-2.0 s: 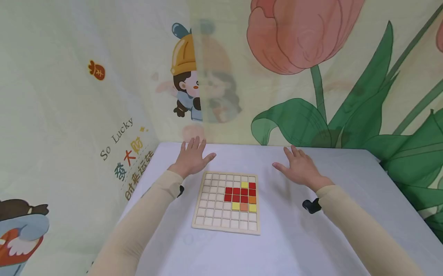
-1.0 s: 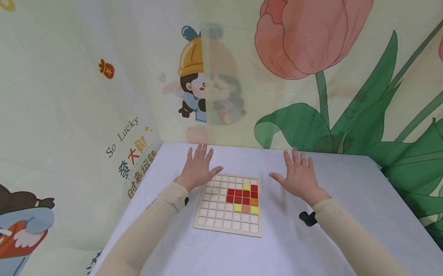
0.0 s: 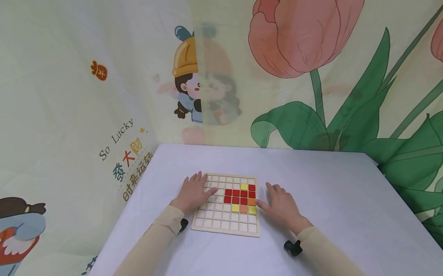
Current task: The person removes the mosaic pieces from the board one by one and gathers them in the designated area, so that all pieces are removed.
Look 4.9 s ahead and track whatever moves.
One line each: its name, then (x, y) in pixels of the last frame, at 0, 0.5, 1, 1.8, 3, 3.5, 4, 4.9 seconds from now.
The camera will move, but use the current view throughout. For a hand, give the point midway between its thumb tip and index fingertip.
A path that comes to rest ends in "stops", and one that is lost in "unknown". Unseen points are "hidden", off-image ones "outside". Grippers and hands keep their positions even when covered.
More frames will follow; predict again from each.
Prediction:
yellow square mosaic tile: (253, 209) (253, 209) (253, 209) (253, 208) (253, 208) (260, 198) (264, 192) (263, 186)
left hand: (209, 181) (203, 179) (201, 178) (203, 187) stops
right hand: (260, 194) (254, 197) (254, 205) (252, 212) (251, 209) (258, 200) (263, 193) (263, 186)

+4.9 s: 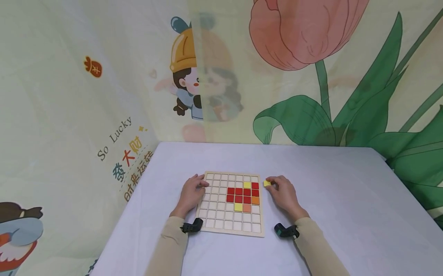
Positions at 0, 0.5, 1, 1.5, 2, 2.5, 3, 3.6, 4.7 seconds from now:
right hand: (266, 184) (266, 184) (266, 184) (269, 184) (267, 189) (257, 197) stops

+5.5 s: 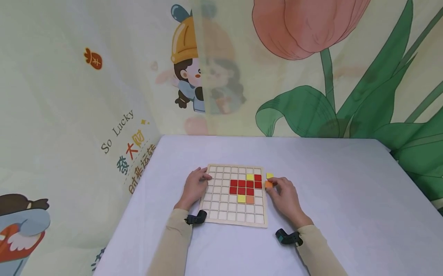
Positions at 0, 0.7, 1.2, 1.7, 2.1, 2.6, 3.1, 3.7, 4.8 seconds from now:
right hand: (267, 185) (270, 185) (270, 184) (270, 184) (272, 184) (264, 188) (246, 199) stops

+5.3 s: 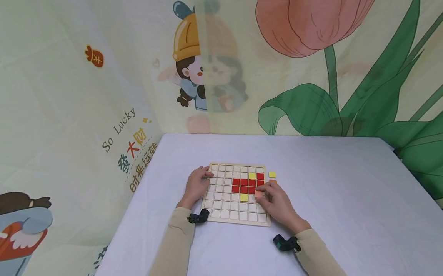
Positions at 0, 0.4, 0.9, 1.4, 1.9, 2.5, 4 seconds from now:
salmon pink square mosaic tile: (259, 194) (267, 192) (272, 191) stops
right hand: (256, 195) (263, 192) (268, 191) (273, 193) (272, 194) (272, 194) (248, 199)

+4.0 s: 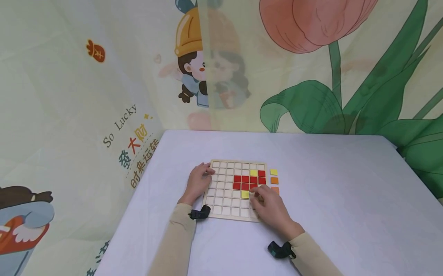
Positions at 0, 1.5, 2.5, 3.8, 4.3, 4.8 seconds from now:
yellow square mosaic tile: (245, 195) (245, 194) (245, 194) (258, 187) (277, 180) (282, 179)
right hand: (250, 197) (243, 196) (242, 196) (257, 189) (276, 180) (282, 179)

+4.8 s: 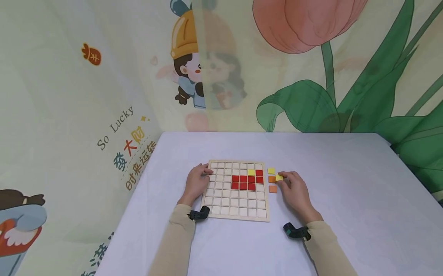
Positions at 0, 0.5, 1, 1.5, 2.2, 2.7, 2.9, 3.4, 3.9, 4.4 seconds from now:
right hand: (279, 178) (282, 179) (282, 179) (282, 179) (279, 179) (258, 185) (255, 185) (249, 187) stops

